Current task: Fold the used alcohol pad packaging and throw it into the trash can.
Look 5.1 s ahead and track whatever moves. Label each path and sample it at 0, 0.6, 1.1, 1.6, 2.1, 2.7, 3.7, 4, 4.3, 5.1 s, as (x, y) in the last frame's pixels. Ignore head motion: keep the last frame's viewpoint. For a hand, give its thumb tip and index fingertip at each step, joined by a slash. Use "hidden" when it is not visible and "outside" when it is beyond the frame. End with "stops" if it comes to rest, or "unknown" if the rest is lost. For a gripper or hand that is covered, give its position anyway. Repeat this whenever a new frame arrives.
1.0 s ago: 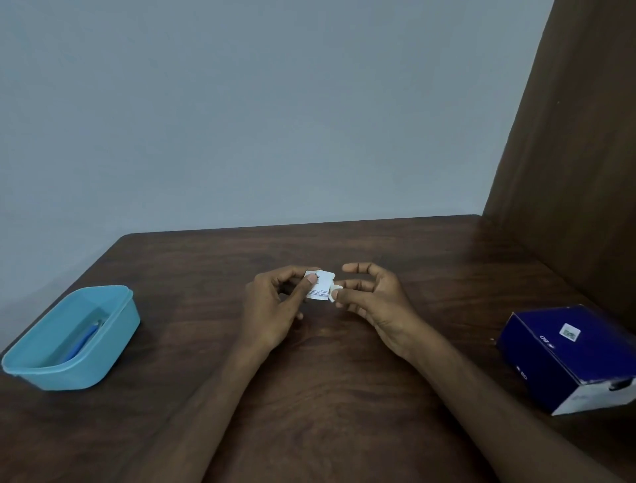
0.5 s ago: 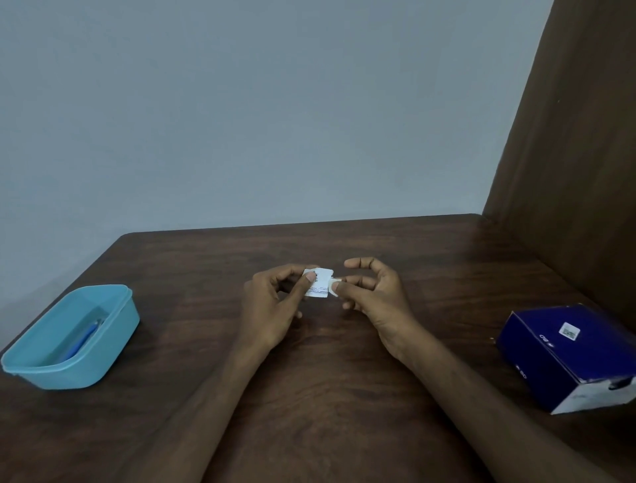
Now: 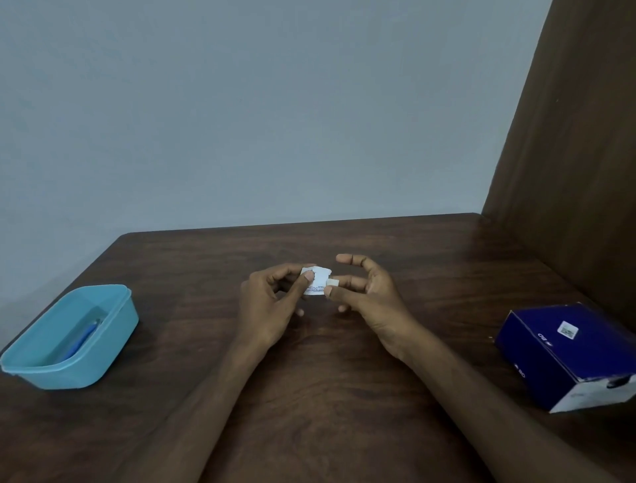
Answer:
small white alcohol pad wrapper: (319, 282) (320, 285) (323, 285) (323, 285) (323, 283) (320, 281) (331, 293) (329, 287) (324, 285) (323, 289)
left hand: (309, 274)/(314, 266) (310, 277)/(314, 271) (313, 277)/(316, 273) (315, 277)/(318, 276) (314, 280)/(316, 273) (314, 279)/(314, 272) (316, 282)/(320, 288) (324, 291)/(311, 270) (324, 286)/(312, 264) (315, 281)/(317, 277)
right hand: (323, 290)/(336, 260) (325, 291)/(338, 274) (323, 288)/(340, 268) (327, 286)/(339, 265) (328, 285)/(343, 266) (335, 276)/(352, 262) (340, 283)/(331, 285) (332, 282)/(335, 272) (329, 278)/(322, 277) (320, 287)/(326, 284)

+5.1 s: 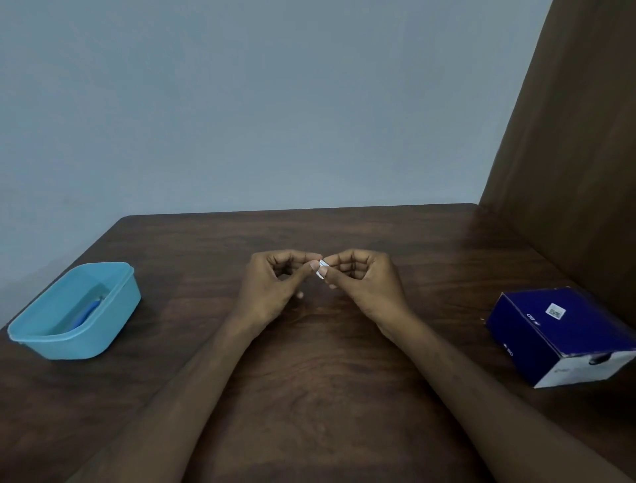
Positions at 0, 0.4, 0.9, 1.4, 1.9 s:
small white alcohol pad wrapper: (322, 270) (337, 270) (371, 291) (497, 443) outside
left hand: (314, 263)/(317, 259) (323, 278)/(322, 264) (330, 304)/(319, 275) (462, 464)/(416, 385) outside
right hand: (319, 268)/(324, 265) (337, 268)/(341, 270) (372, 288)/(376, 288) (496, 445)/(498, 444) outside

